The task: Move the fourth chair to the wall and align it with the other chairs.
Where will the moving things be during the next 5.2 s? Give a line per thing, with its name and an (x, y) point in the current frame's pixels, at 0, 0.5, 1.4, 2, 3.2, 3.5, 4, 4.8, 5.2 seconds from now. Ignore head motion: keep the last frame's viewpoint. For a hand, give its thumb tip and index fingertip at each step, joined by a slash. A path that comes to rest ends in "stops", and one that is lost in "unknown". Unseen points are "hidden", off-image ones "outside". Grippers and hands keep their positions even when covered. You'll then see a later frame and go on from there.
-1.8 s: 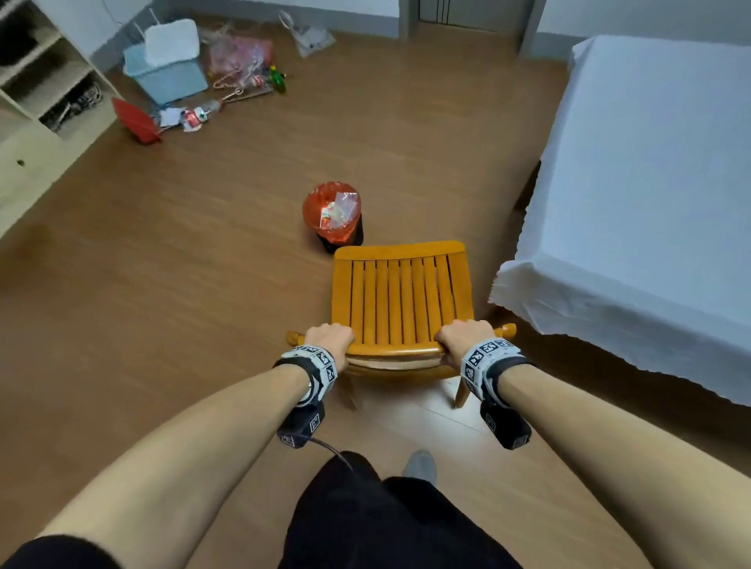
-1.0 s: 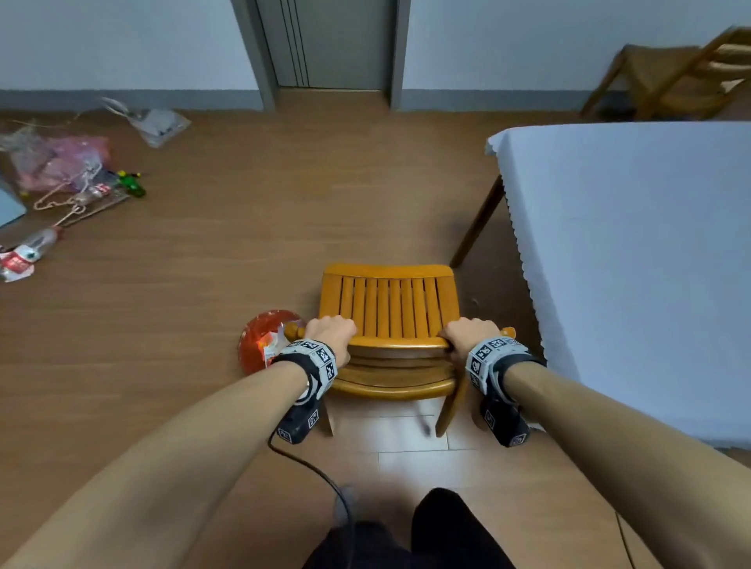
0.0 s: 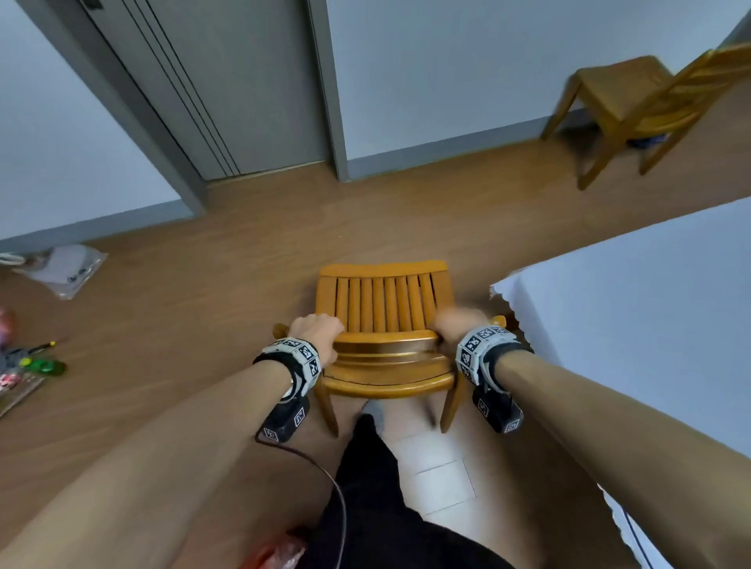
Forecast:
yellow slatted wooden chair: (385, 331) (405, 209) (457, 106) (439, 113) (472, 127) (501, 99) (571, 61) (614, 24) (625, 16)
left hand: (329, 347)/(335, 347) (351, 211)/(358, 216) (424, 80)/(431, 83) (415, 100)/(423, 105) (432, 136)/(440, 143) (462, 106)/(469, 112) (529, 70)/(534, 76) (585, 50)/(588, 55) (601, 45)/(602, 49)
right hand: (440, 343)/(434, 339) (438, 233)/(436, 237) (497, 93)/(491, 97) (488, 110)/(485, 108) (501, 164)/(495, 164) (529, 129)/(517, 131) (603, 84)/(594, 84) (653, 48)/(639, 51) (661, 41)/(649, 45)

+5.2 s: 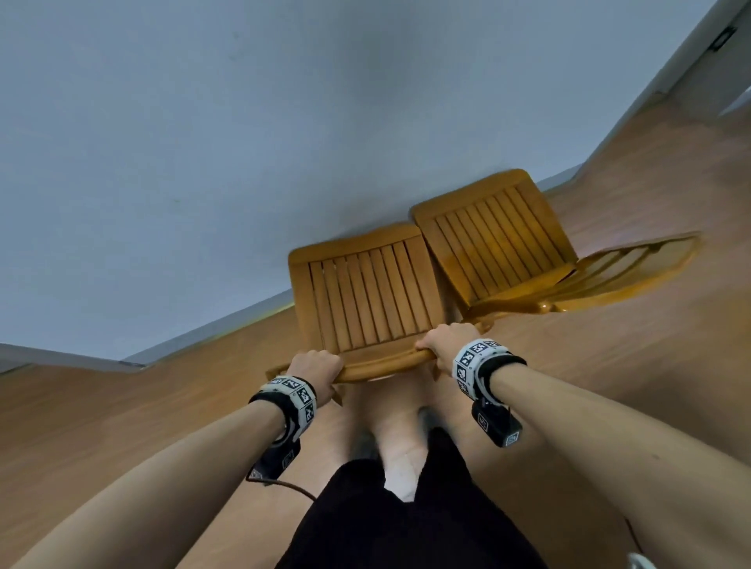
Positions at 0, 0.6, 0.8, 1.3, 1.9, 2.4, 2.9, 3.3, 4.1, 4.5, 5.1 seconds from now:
yellow slatted wooden chair: (368, 307) (401, 312) (400, 312) (396, 342) (396, 342) hidden hidden hidden hidden hidden hidden
left hand: (327, 378)/(334, 377) (377, 404)/(384, 392) (377, 404)/(385, 393) (259, 387)/(244, 349) outside unknown
right hand: (436, 355)/(420, 356) (473, 356)/(453, 352) (475, 361)/(457, 353) (365, 321)/(366, 311) outside unknown

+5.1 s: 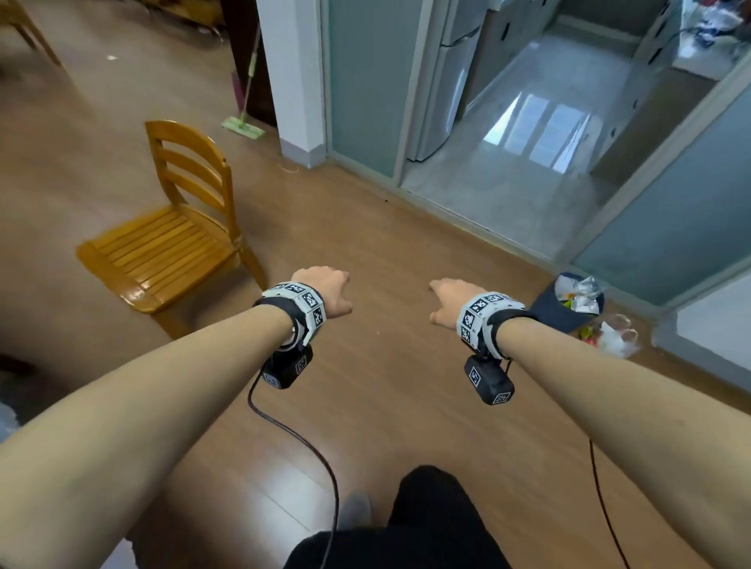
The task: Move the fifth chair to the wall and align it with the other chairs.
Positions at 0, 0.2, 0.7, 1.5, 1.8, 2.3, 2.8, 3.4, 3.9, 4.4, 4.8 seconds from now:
yellow slatted wooden chair: (174, 238) (174, 238) (174, 238) (174, 238) (174, 238) (174, 238) (173, 237) (167, 238) (124, 246) (104, 272) (166, 286)
left hand: (349, 303)/(345, 278) (344, 259)/(339, 241) (322, 177)/(312, 175) (216, 113)/(196, 113) (207, 118)/(189, 129) (209, 133)/(193, 149) (212, 138)/(202, 152) (195, 141)/(196, 147) (103, 146)/(101, 153) (66, 151)/(70, 157) (125, 167)/(130, 166)
right hand: (431, 313)/(433, 287) (415, 268)/(413, 249) (366, 167)/(361, 161) (250, 99)/(234, 100) (204, 102)/(189, 107) (187, 118)/(167, 132) (181, 121)/(175, 132) (164, 123)/(169, 136) (62, 118)/(67, 119) outside/(11, 158) (56, 171)/(72, 178)

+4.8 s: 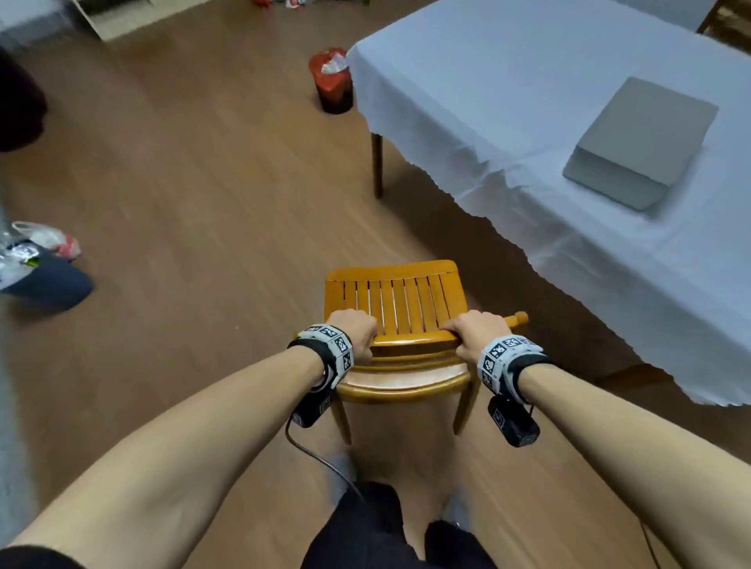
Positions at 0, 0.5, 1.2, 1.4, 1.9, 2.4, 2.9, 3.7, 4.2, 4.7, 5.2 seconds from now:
yellow slatted wooden chair: (397, 331) (305, 261) (282, 164) (276, 142) (273, 96) (284, 60) (289, 43) (289, 43) (291, 40) (315, 24) (330, 10)
left hand: (371, 351)/(362, 345) (257, 269)/(251, 270) (246, 149)/(240, 145) (233, 124)/(231, 124) (216, 60)/(220, 61) outside/(245, 4) outside outside outside outside outside
right hand: (457, 343)/(438, 338) (330, 255)/(318, 254) (303, 134)/(299, 136) (293, 121)/(289, 125) (268, 70)/(268, 71) (270, 18)/(273, 16) outside (267, 5)/(268, 3) outside/(275, 0) outside outside

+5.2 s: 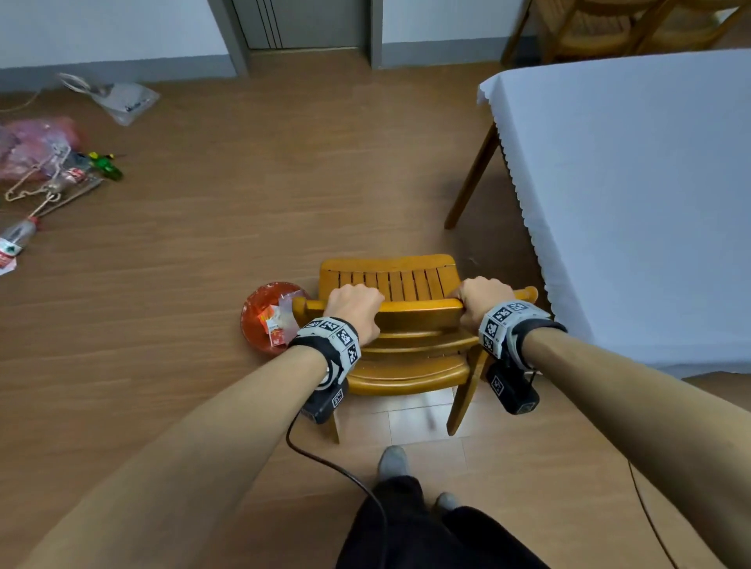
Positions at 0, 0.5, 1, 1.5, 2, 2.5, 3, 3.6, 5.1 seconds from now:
yellow slatted wooden chair: (397, 323) (404, 343) (412, 382) (401, 295) (401, 190) (388, 97) (405, 22) outside outside
left hand: (374, 319)/(376, 308) (391, 366)/(388, 358) (388, 457)/(390, 449) (378, 349)/(378, 343) (363, 219)/(367, 220) (358, 116)/(365, 118) (367, 17)/(372, 22) outside outside
right hand: (463, 318)/(453, 313) (473, 354)/(467, 352) (479, 441)/(458, 430) (453, 338)/(444, 336) (442, 221)/(433, 216) (428, 122)/(419, 122) (423, 41)/(422, 40) outside outside

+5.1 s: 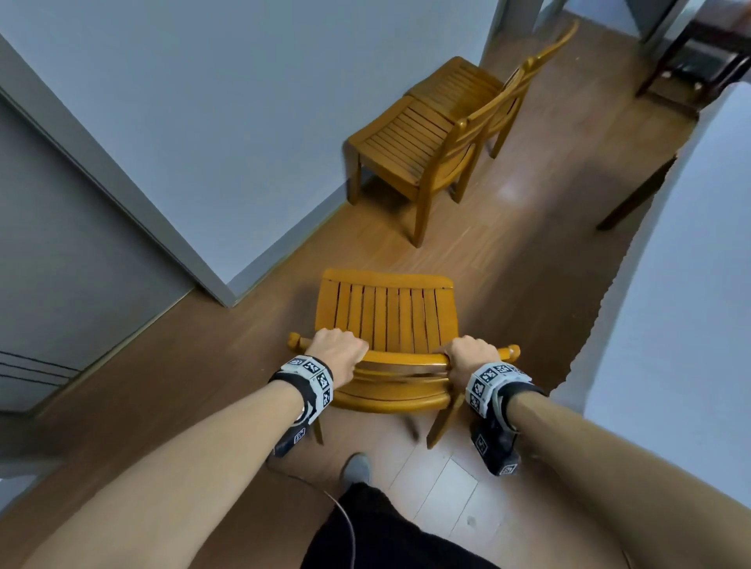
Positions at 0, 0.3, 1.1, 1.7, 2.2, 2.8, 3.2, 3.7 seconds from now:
yellow slatted wooden chair: (386, 340) (395, 297) (424, 244) (414, 235) (391, 190) (381, 144) (375, 140) (383, 153)
left hand: (350, 359)/(352, 358) (368, 298)/(368, 297) (413, 261)/(407, 252) (405, 287)/(414, 275) (391, 226)/(395, 225) (386, 178)/(388, 179) (387, 179)/(387, 177) (404, 195)/(406, 190)
right hand: (446, 368)/(436, 365) (459, 302)/(446, 302) (484, 230)/(483, 227) (478, 264)/(458, 265) (453, 198)/(436, 203) (433, 151)/(422, 156) (423, 151)/(410, 154) (439, 161)/(422, 166)

